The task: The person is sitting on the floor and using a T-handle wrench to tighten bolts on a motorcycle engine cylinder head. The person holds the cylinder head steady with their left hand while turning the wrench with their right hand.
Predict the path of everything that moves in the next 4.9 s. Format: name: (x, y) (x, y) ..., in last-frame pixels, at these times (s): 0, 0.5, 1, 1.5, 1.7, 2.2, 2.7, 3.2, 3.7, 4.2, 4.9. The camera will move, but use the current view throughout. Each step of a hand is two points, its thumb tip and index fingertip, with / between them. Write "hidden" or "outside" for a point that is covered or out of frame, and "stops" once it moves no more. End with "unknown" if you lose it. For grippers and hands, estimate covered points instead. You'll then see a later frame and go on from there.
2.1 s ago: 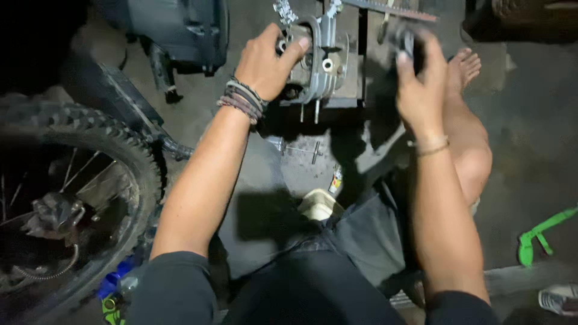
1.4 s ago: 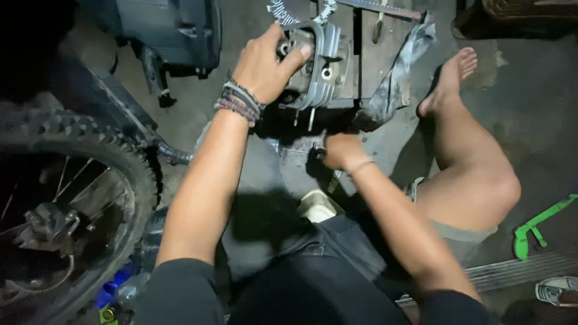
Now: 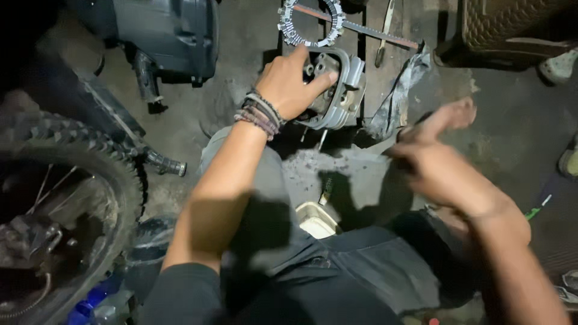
finned metal cylinder head: (331, 90) (337, 102) (338, 98) (340, 102) (338, 100) (334, 95) (340, 101) (344, 104) stops
T-handle wrench: (406, 157) (415, 122) (419, 117) (421, 130) (423, 133) (432, 140) (432, 145) (434, 149) (435, 158) (440, 153) (440, 154)
left hand: (335, 74)/(306, 50) (347, 89)/(319, 52) (344, 82)/(315, 55) (345, 84)/(319, 62) (338, 82)/(314, 73) (332, 73)/(311, 64) (345, 82)/(322, 57) (354, 89)/(329, 48) (354, 91)/(328, 74) (355, 95)/(328, 74) (347, 90)/(323, 73)
right hand: (419, 180)/(388, 151) (441, 133)/(406, 114) (447, 130)/(410, 110) (443, 134)/(404, 121) (433, 145)/(405, 122) (442, 144)/(412, 138) (434, 148)/(413, 143) (426, 147)/(415, 144) (423, 149)/(412, 151) (425, 149)/(415, 149) (430, 148)/(417, 152)

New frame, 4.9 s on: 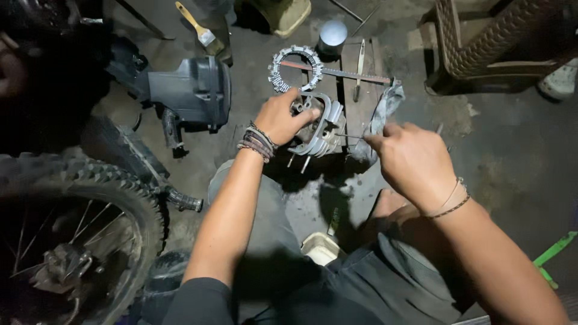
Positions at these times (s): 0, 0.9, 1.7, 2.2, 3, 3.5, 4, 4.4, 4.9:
T-handle wrench: (377, 139) (379, 141) (430, 117) (412, 110) (397, 144) (386, 157) (371, 184) stops
left hand: (317, 112)/(299, 103) (313, 110)/(299, 103) (308, 107)/(294, 105) (308, 109)/(291, 109) (308, 109)/(296, 98) (310, 111)/(298, 98) (308, 110)/(296, 102) (311, 112)/(299, 101) (303, 115)/(292, 104)
right hand: (385, 147)/(378, 153) (381, 143)/(371, 145) (428, 112)/(434, 72) (391, 107)/(383, 109) (368, 141)/(360, 137) (357, 151)/(354, 148) (349, 175)/(344, 166) (349, 173)/(349, 171) (349, 178)/(354, 173)

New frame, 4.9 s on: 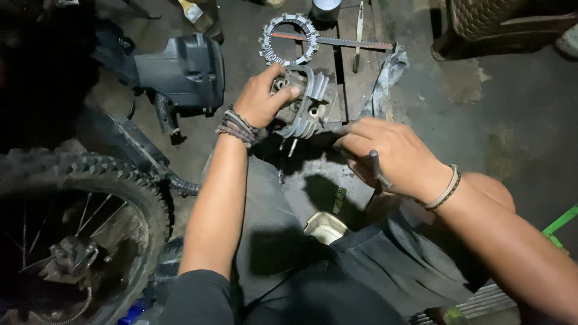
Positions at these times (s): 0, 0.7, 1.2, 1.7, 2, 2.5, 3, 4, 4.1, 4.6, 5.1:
T-handle wrench: (370, 161) (364, 160) (362, 155) (372, 162) (369, 164) (370, 164) (391, 147) (383, 137) (381, 140) (384, 137) (381, 131)
left hand: (297, 91)/(286, 80) (282, 97)/(284, 83) (283, 100)/(286, 87) (285, 91)/(281, 82) (287, 84)/(281, 82) (290, 82)/(281, 84) (290, 81)/(281, 80) (297, 92)/(287, 83) (297, 93)/(287, 83) (304, 99)/(292, 84) (294, 91)/(286, 81)
right hand: (348, 157)/(353, 151) (338, 155)/(335, 156) (336, 153)/(333, 150) (345, 157)/(348, 154) (346, 161)/(348, 153) (344, 156)/(341, 147) (359, 136)/(359, 137) (361, 129)/(362, 134) (359, 131)/(362, 133) (358, 132)/(363, 136) (358, 126)/(364, 133)

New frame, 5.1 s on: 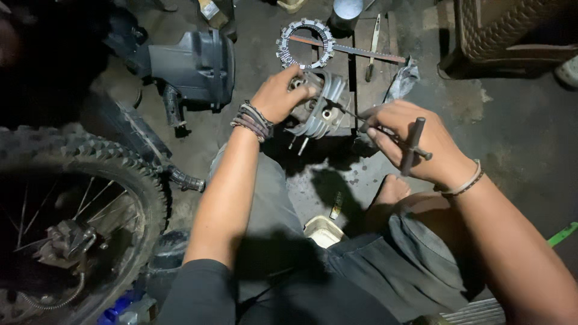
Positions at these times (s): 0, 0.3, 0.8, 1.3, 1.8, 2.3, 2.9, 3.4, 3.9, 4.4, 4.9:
finned metal cylinder head: (319, 105) (314, 103) (314, 103) (307, 98) (303, 94) (303, 94) (304, 96) (307, 100) stops
T-handle wrench: (396, 136) (395, 137) (390, 135) (388, 114) (369, 96) (375, 89) (368, 105) (385, 102) (389, 101) (391, 102) (394, 100)
left hand: (311, 92)/(303, 82) (304, 88)/(299, 83) (302, 89)/(297, 83) (296, 78)/(281, 81) (289, 82)/(286, 84) (286, 75)/(273, 82) (289, 79)/(282, 62) (294, 82)/(281, 84) stops
right hand: (374, 130)/(379, 137) (367, 127)/(369, 132) (365, 127)/(373, 134) (358, 107)/(355, 114) (340, 94)/(347, 105) (346, 86)/(347, 97) (338, 97)/(341, 111) (353, 97)/(349, 110) (349, 96)/(350, 108) (360, 99)/(359, 111) (364, 96)/(362, 109)

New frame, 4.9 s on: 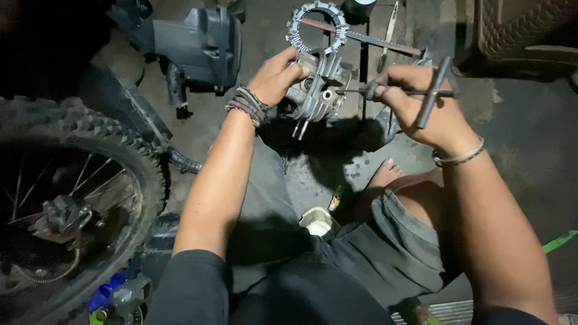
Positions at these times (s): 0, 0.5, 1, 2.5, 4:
T-handle wrench: (408, 92) (406, 100) (404, 100) (377, 115) (384, 103)
right hand: (377, 86)/(373, 100) (373, 94)/(374, 106) (376, 95)/(369, 105) (367, 109)/(371, 109) (364, 95)/(363, 95)

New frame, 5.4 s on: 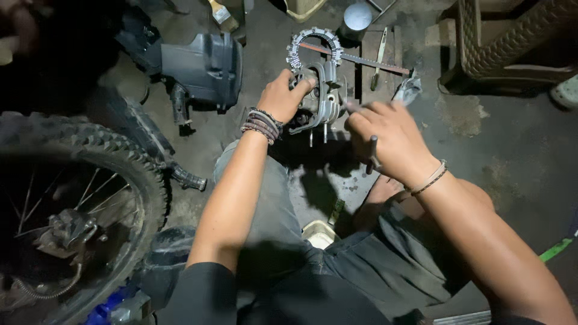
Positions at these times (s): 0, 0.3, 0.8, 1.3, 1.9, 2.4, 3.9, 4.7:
T-handle wrench: (368, 144) (368, 138) (367, 137) (366, 137) (369, 134) (375, 129) (387, 113) (376, 122)
right hand: (350, 134)/(354, 127) (352, 137)/(357, 127) (353, 133)/(357, 130) (353, 136)/(358, 127) (357, 130)/(359, 131) (363, 124)/(370, 131) (371, 106)/(370, 110) (363, 115)/(366, 120)

